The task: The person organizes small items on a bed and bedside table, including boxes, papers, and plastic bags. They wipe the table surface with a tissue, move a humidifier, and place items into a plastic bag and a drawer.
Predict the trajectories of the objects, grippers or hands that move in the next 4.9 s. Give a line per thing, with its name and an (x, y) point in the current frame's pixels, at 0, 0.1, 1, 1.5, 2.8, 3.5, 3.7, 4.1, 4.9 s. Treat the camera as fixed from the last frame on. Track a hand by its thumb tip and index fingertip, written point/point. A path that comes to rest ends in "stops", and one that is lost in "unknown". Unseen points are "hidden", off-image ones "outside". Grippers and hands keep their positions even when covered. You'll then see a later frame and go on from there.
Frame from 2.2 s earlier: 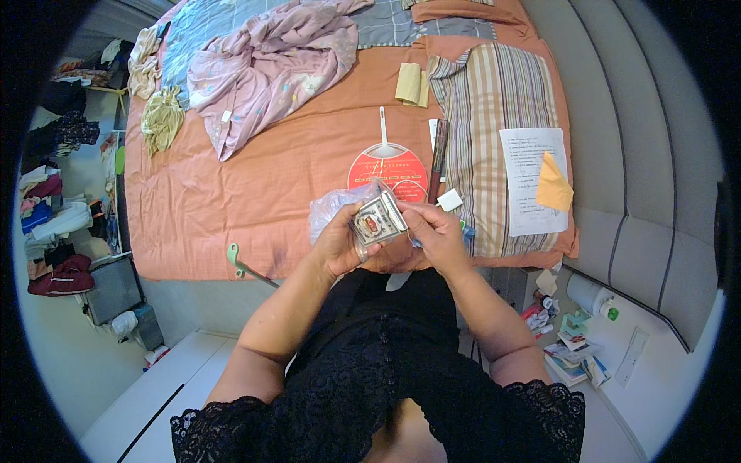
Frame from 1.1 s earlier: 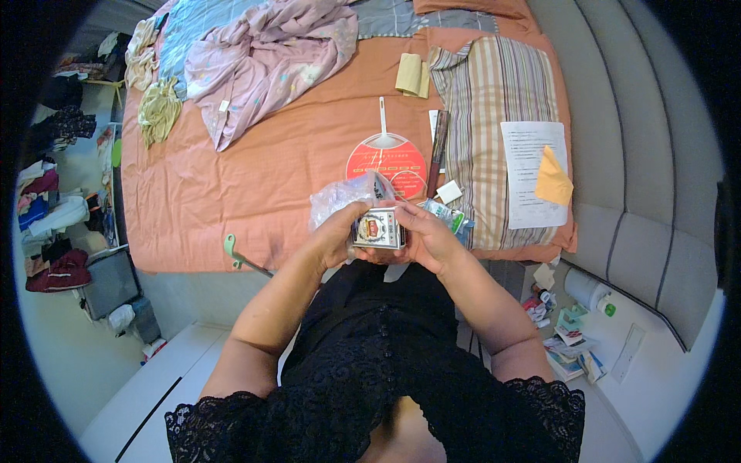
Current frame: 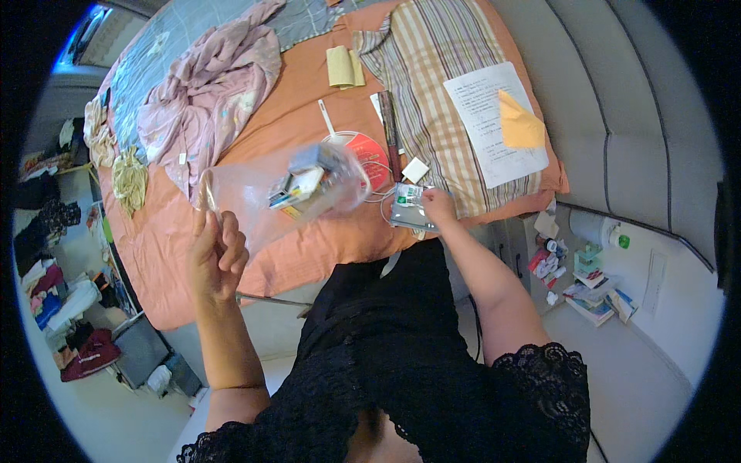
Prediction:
clear plastic bag of small items: (289, 189) (300, 162) (398, 173) (395, 173) (395, 173) (376, 171) (368, 169) (380, 165) (371, 160)
dark pill bottle with white cap: (552, 247) (552, 247) (552, 247) (553, 245) (586, 257) (431, 181) (372, 174) (395, 164) hidden
small white bottle: hidden hidden (560, 275) (560, 275) (569, 263) (446, 194) (385, 184) hidden hidden
left hand: (207, 214)/(210, 180) (238, 204)/(238, 164) (393, 212)/(357, 178) (527, 275)/(538, 239) (566, 270)/(562, 251) (409, 196)/(396, 183) (347, 205)/(341, 183) (346, 184)/(346, 159) (516, 286)/(517, 272)
right hand: (422, 197)/(424, 196) (432, 205)/(434, 203) (478, 261)/(479, 259) (533, 244)/(547, 238) (571, 262)/(567, 256) (433, 166)/(427, 167) (374, 167)/(382, 166) (377, 179)/(379, 173) (544, 293)/(552, 294)

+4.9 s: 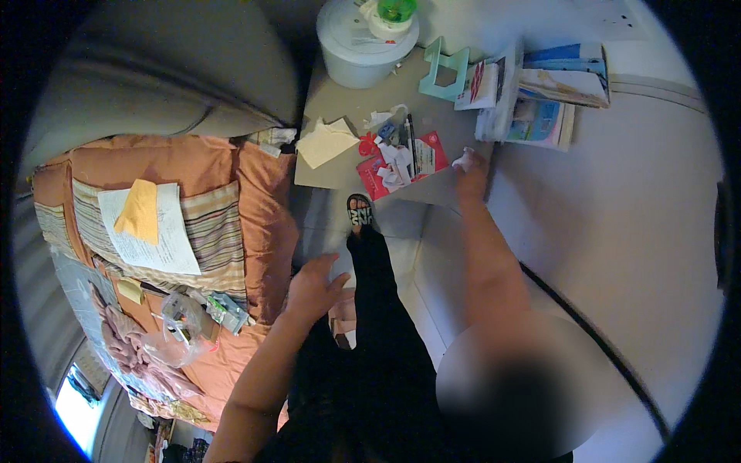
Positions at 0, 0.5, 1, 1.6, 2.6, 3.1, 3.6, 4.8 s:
crumpled white tissue: (463, 160) (402, 161) (404, 183) (388, 327) (191, 427) (205, 377) (379, 234) hidden
long white strip: (394, 168) (389, 165) (388, 174) (362, 268) (171, 374) (168, 349) hidden hidden
bunch of pens: (410, 139) (410, 139) (410, 139) (410, 139) (410, 139) (410, 139) (410, 139) (316, 173)
left hand: (345, 279)/(335, 258) (365, 186)/(362, 183) (355, 185)/(374, 194) (365, 212)/(379, 201) (184, 356)/(200, 352) (165, 342)/(167, 332) (293, 281)/(292, 272) (330, 179)/(324, 183)
right hand: (458, 164)/(470, 151) (394, 168)/(404, 155) (397, 184)/(402, 173) (369, 321)/(375, 311) (209, 392)/(201, 376) (219, 357)/(219, 342) (383, 204)/(383, 211) (396, 125)/(407, 122)

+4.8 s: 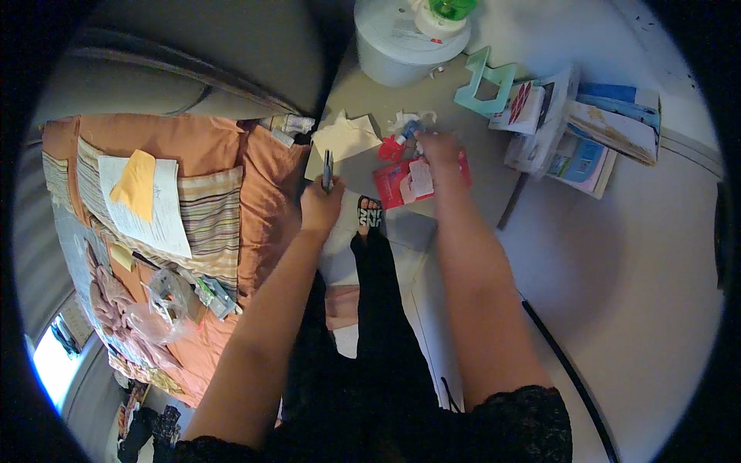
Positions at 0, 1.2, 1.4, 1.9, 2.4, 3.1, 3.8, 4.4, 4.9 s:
crumpled white tissue: hidden (460, 152) (467, 150) (265, 316) (138, 344) hidden hidden hidden hidden
bunch of pens: (328, 170) (332, 138) (309, 193) (236, 270) hidden hidden hidden hidden hidden
small red item in clear wrapper: (391, 148) (413, 157) (418, 159) (175, 317) (132, 363) hidden hidden hidden hidden
beige paper tissue: (345, 137) (345, 137) (345, 137) (345, 137) (345, 137) (345, 137) (345, 137) (390, 158) (389, 162)
flat red packet: (419, 178) (419, 178) (419, 178) (419, 178) (419, 178) (419, 178) (421, 175) (389, 182) (390, 183)
left hand: (342, 181)/(334, 184) (341, 163)/(326, 156) (305, 224)/(305, 218) (197, 318)/(212, 304) (162, 304)/(161, 303) (162, 336)/(171, 317) (337, 227)/(331, 220) (376, 196)/(377, 199) (379, 184)/(377, 195)
right hand: (420, 132)/(433, 132) (435, 144)/(442, 142) (445, 138)/(452, 143) (235, 287)/(247, 277) (134, 352)/(140, 348) (168, 326)/(168, 295) (452, 177)/(464, 182) (441, 160)/(461, 151) (424, 118)/(434, 104)

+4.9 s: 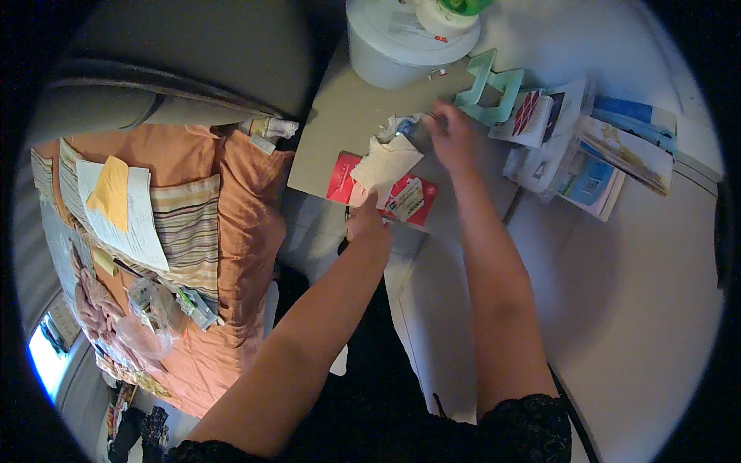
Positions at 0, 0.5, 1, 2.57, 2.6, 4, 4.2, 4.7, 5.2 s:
beige paper tissue: (383, 169) (376, 185) (376, 187) (447, 118) (438, 122) (431, 42) outside outside (432, 37)
small blue item: (404, 127) (404, 127) (401, 153) (384, 177) stops
plug-in mosquito repeller with green bottle: (452, 10) (452, 10) (452, 10) (452, 10) (452, 10) (345, 95) (318, 94) (278, 139) (286, 115)
left hand: (371, 192)/(369, 203) (365, 193)/(367, 195) (357, 198)/(357, 201) (376, 102)/(336, 82) (374, 79)/(331, 61) (385, 108)/(338, 51) (367, 109)/(305, 55) (331, 151)/(268, 97) (334, 127)/(277, 80)
right hand: (424, 123)/(436, 108) (424, 90)/(432, 82) (414, 157)/(412, 132) (435, 131)/(438, 124) (429, 134)/(432, 127) (414, 73)/(409, 47) outside (445, 10)/(440, 1) (408, 78)/(404, 70)

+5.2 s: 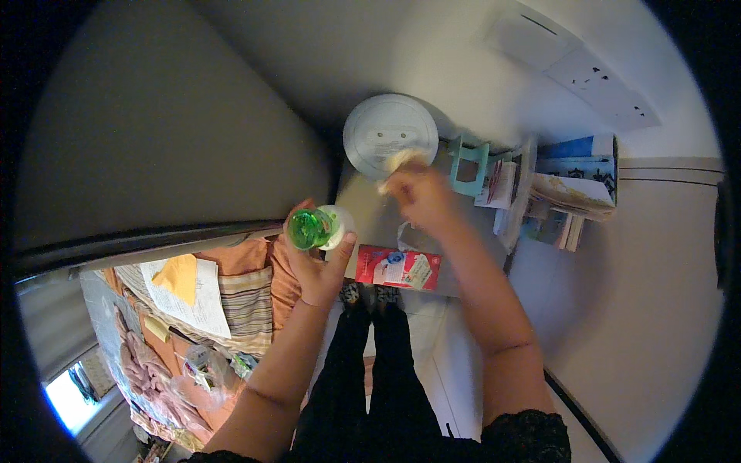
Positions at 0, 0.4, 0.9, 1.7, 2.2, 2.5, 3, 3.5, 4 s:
beige paper tissue: (403, 162) (403, 180) (429, 137) (446, 140) (435, 134) (432, 143) (399, 215) (425, 142) (411, 143)
plug-in mosquito repeller with green bottle: (318, 228) (323, 187) (327, 152) (378, 133) (378, 158) (367, 169) (349, 266) (353, 272) (353, 272)
round white humidifier: (390, 137) (390, 137) (390, 137) (388, 139) (385, 149) (380, 159) (352, 239) (351, 246) (351, 246)
left hand: (351, 237)/(310, 207) (355, 195)/(317, 172) (361, 161)/(335, 143) (320, 121)/(340, 119) (354, 130)/(360, 128) (351, 142)/(348, 136) (321, 239)/(315, 225) (297, 254)/(305, 246) (298, 259)/(298, 252)
right hand: (395, 189)/(392, 184) (397, 192)/(392, 186) (413, 162)/(412, 154) (454, 140)/(450, 137) (437, 140)/(431, 136) (431, 153)/(428, 146) (402, 230)/(397, 221) (418, 151)/(422, 142) (409, 149)/(405, 140)

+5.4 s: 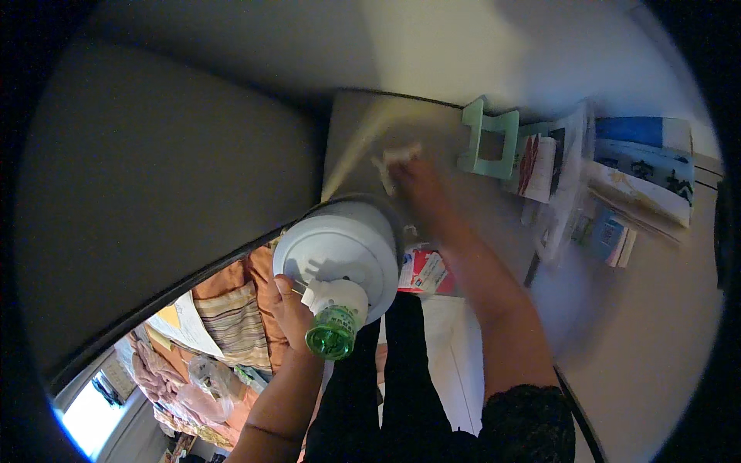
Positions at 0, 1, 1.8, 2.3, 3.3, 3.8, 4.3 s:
beige paper tissue: (395, 163) (448, 222) (427, 302) (426, 227) (380, 107) (446, 208) (452, 214)
left hand: (270, 274)/(280, 260) (278, 265)/(277, 248) (416, 299)/(420, 290) (382, 298)/(401, 291) (302, 305)/(313, 288) (273, 271)/(300, 252) (264, 258)/(293, 234)
right hand: (393, 171)/(393, 169) (453, 223)/(449, 218) (450, 312)/(445, 303) (430, 237)/(434, 218) (392, 125)/(384, 104) (447, 229)/(457, 203) (400, 230)/(383, 209)

